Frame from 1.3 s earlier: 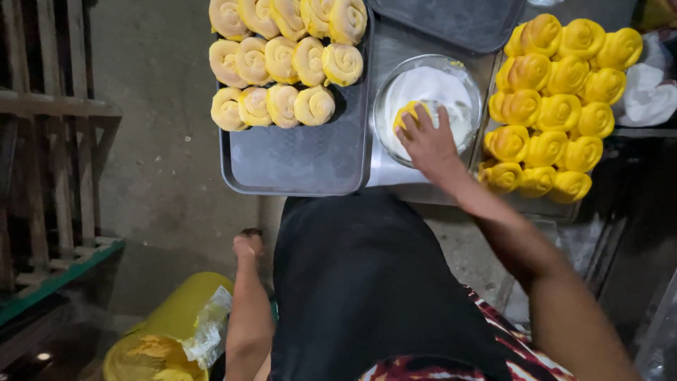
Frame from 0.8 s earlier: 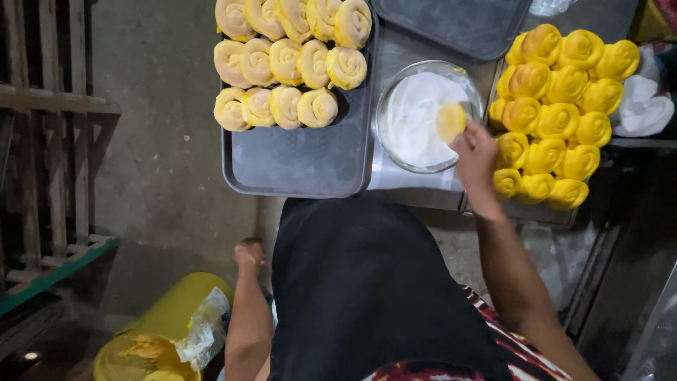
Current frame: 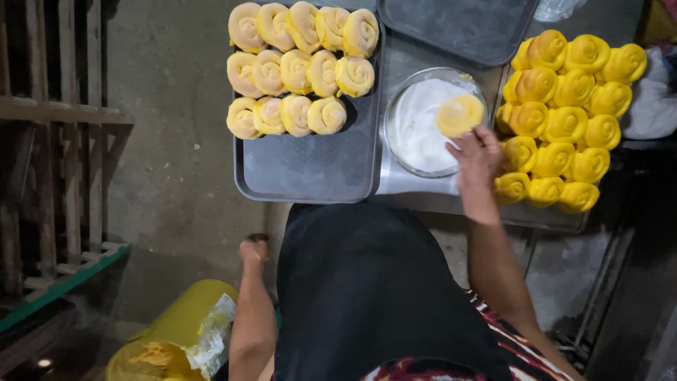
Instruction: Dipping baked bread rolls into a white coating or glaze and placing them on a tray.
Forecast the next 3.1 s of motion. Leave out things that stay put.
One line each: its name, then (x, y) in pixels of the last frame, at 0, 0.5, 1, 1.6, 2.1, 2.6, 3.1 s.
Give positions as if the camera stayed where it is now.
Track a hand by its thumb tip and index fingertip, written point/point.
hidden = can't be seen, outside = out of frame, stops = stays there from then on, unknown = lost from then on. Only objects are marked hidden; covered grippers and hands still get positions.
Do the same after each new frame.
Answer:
yellow swirled bread roll: (460, 115) (360, 125) (400, 119) stops
left hand: (263, 234)/(264, 243) (262, 234)/(264, 239) (259, 230)/(257, 239) (273, 211)/(273, 207) (286, 224)/(287, 216) (281, 237)/(281, 235) (300, 211)/(296, 205)
right hand: (463, 134)/(468, 125) (362, 141)/(360, 136) (385, 160)/(378, 159) (553, 243)/(546, 241) (546, 212)/(545, 215) (486, 206)/(488, 205) (354, 190)/(351, 187)

